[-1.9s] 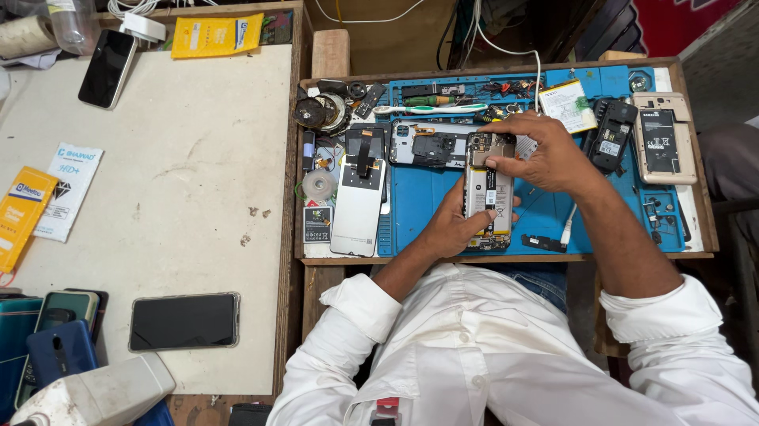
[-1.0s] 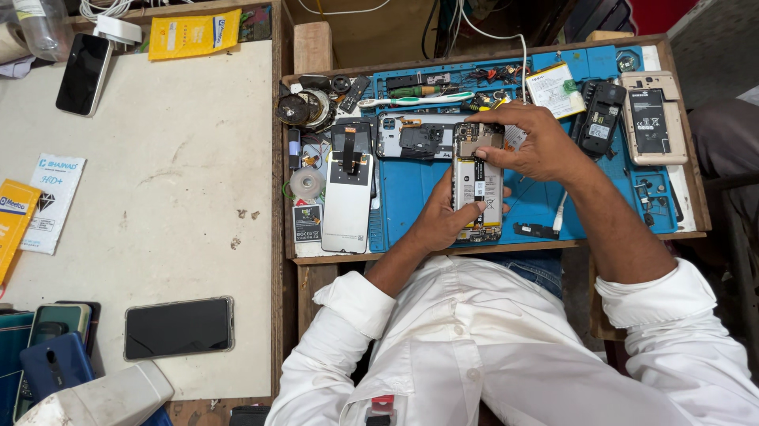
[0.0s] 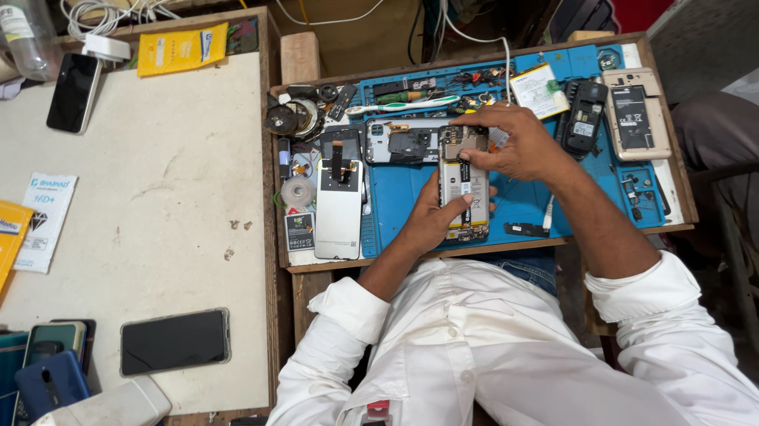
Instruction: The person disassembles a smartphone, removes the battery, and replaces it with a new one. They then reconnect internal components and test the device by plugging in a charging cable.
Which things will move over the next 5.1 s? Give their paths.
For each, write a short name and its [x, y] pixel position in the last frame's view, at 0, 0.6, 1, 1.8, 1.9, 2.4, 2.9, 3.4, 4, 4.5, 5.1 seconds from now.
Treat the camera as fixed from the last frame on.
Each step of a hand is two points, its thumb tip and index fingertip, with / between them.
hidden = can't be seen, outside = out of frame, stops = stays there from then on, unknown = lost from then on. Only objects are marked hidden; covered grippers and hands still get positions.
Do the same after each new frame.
opened smartphone with exposed battery: [464, 183] [455, 174] [457, 176] [460, 181] [460, 181] [459, 181] [454, 179] [442, 175] [437, 175] stops
left hand: [471, 197]/[473, 167] [463, 190]/[463, 162] [466, 194]/[463, 161] [469, 198]/[463, 161] [469, 198]/[464, 162] [469, 198]/[463, 163] [464, 196]/[459, 165] [452, 189]/[447, 165] stops
right hand: [463, 160]/[455, 124] [477, 146]/[467, 111] [466, 152]/[464, 112] [468, 153]/[466, 121] [468, 153]/[466, 121] [466, 154]/[464, 124] [486, 146]/[487, 114] [498, 186]/[494, 188] [482, 202]/[481, 189] [480, 207]/[481, 191] [482, 210]/[480, 187]

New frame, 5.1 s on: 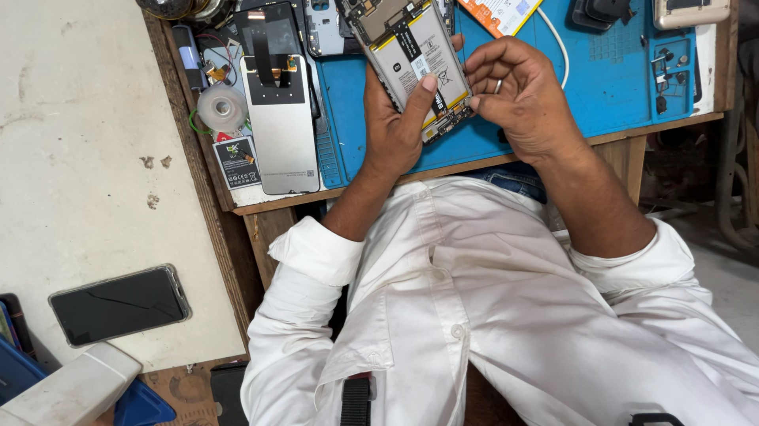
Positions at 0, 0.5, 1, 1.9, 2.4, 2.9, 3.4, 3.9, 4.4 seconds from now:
opened smartphone with exposed battery: [409, 57] [402, 55] [404, 60] [408, 50] [422, 56] [431, 62] [432, 60] [437, 65] [442, 68]
left hand: [431, 76]/[417, 32] [422, 72]/[409, 31] [426, 79]/[415, 35] [428, 85]/[413, 48] [438, 91]/[426, 52] [447, 96]/[441, 57] [446, 94]/[441, 53] [452, 96]/[447, 51] [456, 105]/[450, 57]
right hand: [470, 101]/[471, 66] [471, 100]/[469, 68] [474, 95]/[470, 70] [467, 77]/[457, 35] [468, 51]/[462, 26] [470, 32]/[467, 2] [466, 36]/[469, 5] [467, 20]/[469, 3] [476, 25]/[490, 5]

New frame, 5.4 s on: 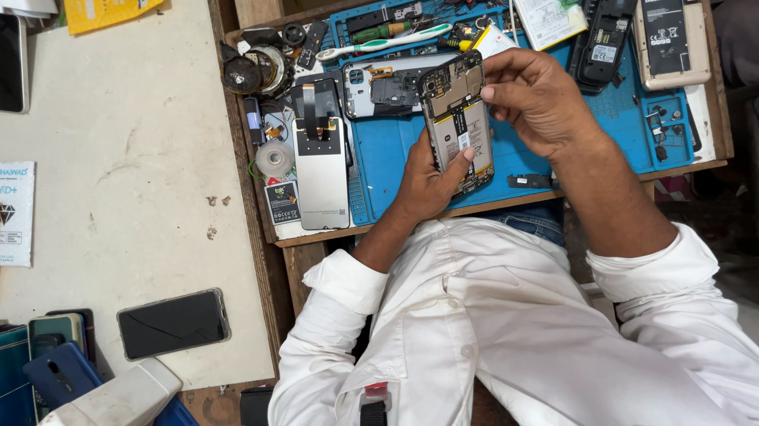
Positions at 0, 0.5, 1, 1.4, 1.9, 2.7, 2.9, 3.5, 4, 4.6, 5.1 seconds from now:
opened smartphone with exposed battery: [458, 124] [455, 124] [460, 127] [461, 127] [453, 141] stops
left hand: [470, 151]/[467, 120] [469, 150]/[465, 119] [472, 154]/[462, 116] [473, 156]/[465, 118] [442, 130]/[459, 129] [449, 136]/[458, 132] [450, 138]/[459, 135] [448, 139]/[457, 131] [445, 138]/[458, 134] [442, 134]/[456, 132] [448, 139]/[458, 131]
right hand: [486, 91]/[483, 70] [485, 90]/[488, 71] [488, 93]/[493, 77] [488, 96]/[484, 79] [473, 112]/[470, 93] [474, 113]/[476, 103] [474, 112]/[478, 104] [475, 115]/[478, 103] [481, 118]/[477, 101] [478, 117]/[474, 101] [475, 115]/[478, 105]

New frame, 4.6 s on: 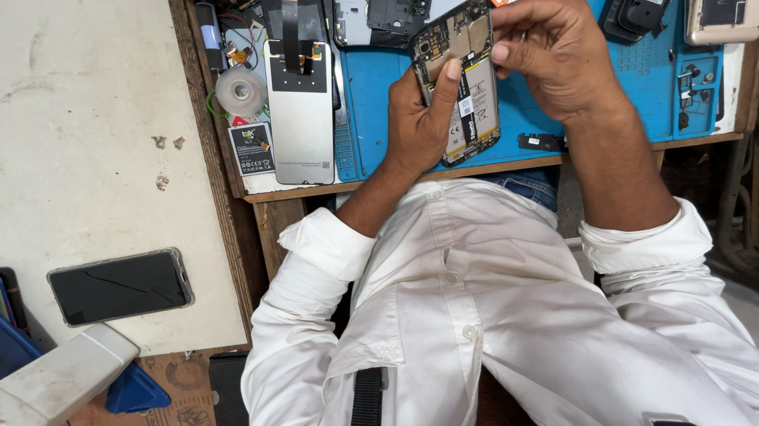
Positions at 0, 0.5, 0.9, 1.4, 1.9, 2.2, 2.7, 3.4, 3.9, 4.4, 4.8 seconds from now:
opened smartphone with exposed battery: [459, 80] [463, 83] [467, 81] [440, 81] [402, 54] [423, 18] outside outside outside outside outside
white charging cable: hidden hidden hidden [568, 123] [568, 123] [562, 112] [522, 76] [477, 71] [469, 73] stops
left hand: [454, 70]/[467, 68] [460, 76]/[470, 66] [467, 79]/[474, 76] [426, 54]/[443, 63] [395, 39]/[408, 8] [403, 11]/outside outside outside outside outside [470, 1]/outside
right hand: [499, 50]/[496, 27] [495, 47]/[501, 33] [497, 51]/[506, 37] [525, 40]/[530, 19] [581, 102]/[579, 76] [593, 125]/[569, 110] [537, 17]/outside [495, 7]/outside [486, 15]/outside stops

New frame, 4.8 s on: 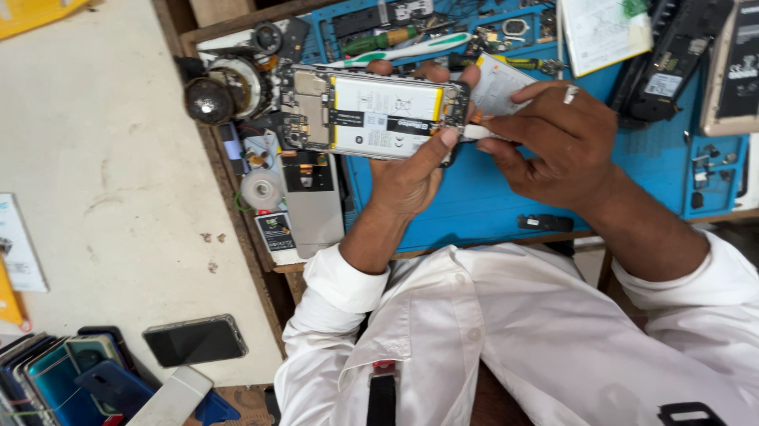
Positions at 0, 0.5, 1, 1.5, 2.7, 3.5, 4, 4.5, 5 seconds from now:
opened smartphone with exposed battery: [372, 115] [342, 103] [360, 93] [370, 110] [419, 111] [420, 96] [426, 99] [424, 92] [417, 92]
white charging cable: [479, 133] [505, 113] [512, 100] [522, 102] hidden [512, 142] [513, 141] [514, 140] [505, 140]
small black speaker module: [544, 221] [544, 221] [534, 202] [564, 166] [500, 113] [497, 122] [501, 120] [499, 122] [493, 117]
left hand: [454, 131]/[393, 73] [428, 120]/[388, 75] [442, 105]/[378, 32] [458, 118]/[385, 38] [507, 150]/[451, 60] [493, 135]/[454, 61] [497, 145]/[461, 65] [490, 137]/[458, 66] [487, 139]/[456, 63]
right hand: [467, 142]/[488, 123] [532, 159]/[564, 125] [546, 216]/[542, 190] [571, 178]/[589, 144] [502, 117]/[517, 81] [504, 115]/[515, 84] [503, 113]/[508, 81] [502, 114]/[508, 87] [495, 118]/[508, 78]

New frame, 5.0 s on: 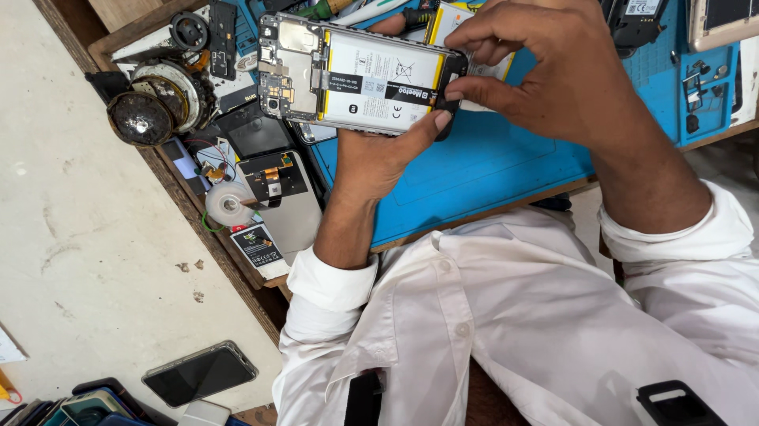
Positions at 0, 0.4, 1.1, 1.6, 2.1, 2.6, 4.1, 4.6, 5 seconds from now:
white charging cable: [477, 106] [485, 112] [502, 129] [504, 130] [508, 125] [509, 122] [499, 151] stops
small black speaker module: [449, 92] [451, 95] [456, 104] [460, 108] [462, 98] [465, 95] [449, 135] [470, 124] [485, 108]
left hand: [448, 117]/[397, 35] [451, 123]/[407, 38] [450, 141]/[418, 47] [457, 135]/[423, 49] [461, 131]/[431, 56] [460, 129]/[436, 61] [436, 123]/[436, 70] [432, 116]/[428, 70] [425, 108]/[424, 70]
right hand: [452, 93]/[457, 45] [455, 86]/[463, 53] [471, 100]/[457, 67] [472, 100]/[463, 67] [482, 86]/[470, 61] [479, 80]/[477, 69] [482, 118]/[465, 95] [516, 92]/[500, 98] [532, 81]/[518, 94]

